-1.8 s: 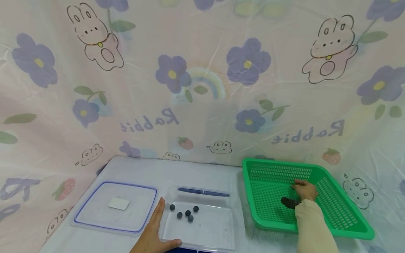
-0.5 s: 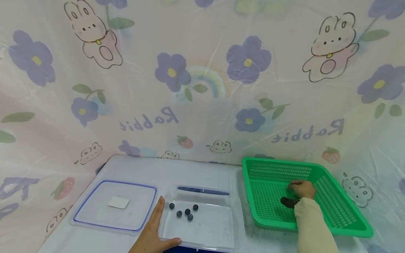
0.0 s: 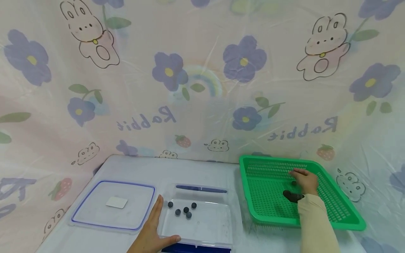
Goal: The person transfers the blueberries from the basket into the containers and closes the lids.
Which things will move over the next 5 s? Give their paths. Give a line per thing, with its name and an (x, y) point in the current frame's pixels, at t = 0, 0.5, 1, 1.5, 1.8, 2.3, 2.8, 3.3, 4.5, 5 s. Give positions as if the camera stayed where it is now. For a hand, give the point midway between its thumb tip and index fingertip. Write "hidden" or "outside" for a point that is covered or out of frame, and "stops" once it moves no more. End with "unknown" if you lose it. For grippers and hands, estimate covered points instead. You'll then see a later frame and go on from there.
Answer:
blueberry: (291, 172) (300, 160) (293, 147) (267, 142) (245, 147) (207, 164) (186, 185) (176, 199) (173, 211) (173, 211)
right hand: (295, 172) (302, 159) (294, 147) (269, 143) (247, 149) (209, 166) (185, 187) (176, 203) (174, 213) (174, 206)

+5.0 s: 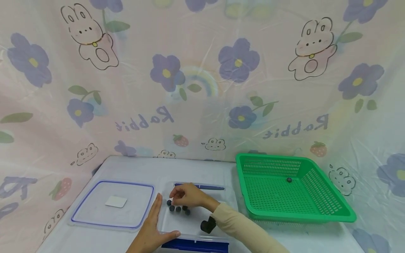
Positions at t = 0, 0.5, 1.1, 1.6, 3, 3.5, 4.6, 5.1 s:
right hand: (173, 203) (185, 194) (210, 178) (234, 166) (297, 166) (298, 175) (293, 181) (291, 183)

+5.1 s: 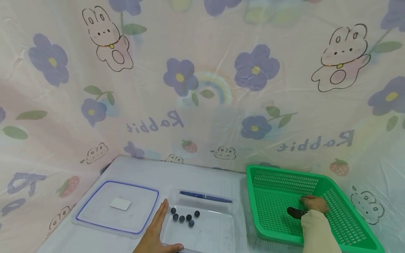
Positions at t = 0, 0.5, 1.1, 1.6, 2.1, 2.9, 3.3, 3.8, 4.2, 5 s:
blueberry: (304, 196) (305, 193) (309, 174) (289, 167) (261, 169) (197, 190) (184, 202) (180, 211) (180, 213) (178, 214)
right hand: (306, 201) (311, 193) (312, 174) (293, 167) (263, 170) (199, 192) (185, 205) (181, 214) (180, 217) (183, 211)

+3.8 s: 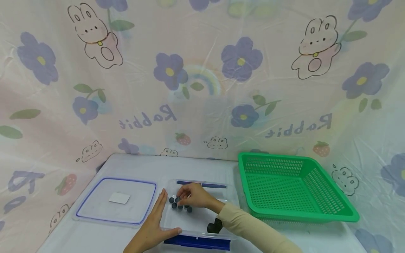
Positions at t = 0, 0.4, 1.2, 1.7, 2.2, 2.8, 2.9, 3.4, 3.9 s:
right hand: (179, 203) (178, 205) (181, 199) (161, 196) (112, 225) (137, 204) (141, 202) (148, 201) (145, 202)

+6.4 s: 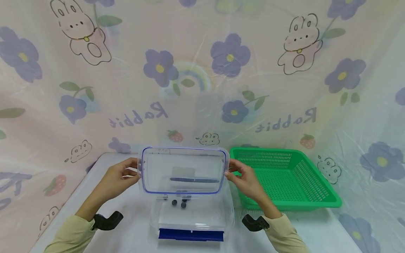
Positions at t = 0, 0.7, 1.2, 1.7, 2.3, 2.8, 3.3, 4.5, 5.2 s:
clear lid with blue rim: (184, 171) (193, 187) (193, 193) (193, 197) (193, 198) (193, 199) (194, 199) (186, 201) (186, 201)
left hand: (143, 171) (151, 187) (154, 196) (156, 198) (154, 200) (153, 193) (158, 197) (175, 216) (191, 237)
right hand: (226, 168) (238, 194) (235, 201) (234, 205) (234, 209) (236, 203) (234, 203) (216, 182) (200, 180)

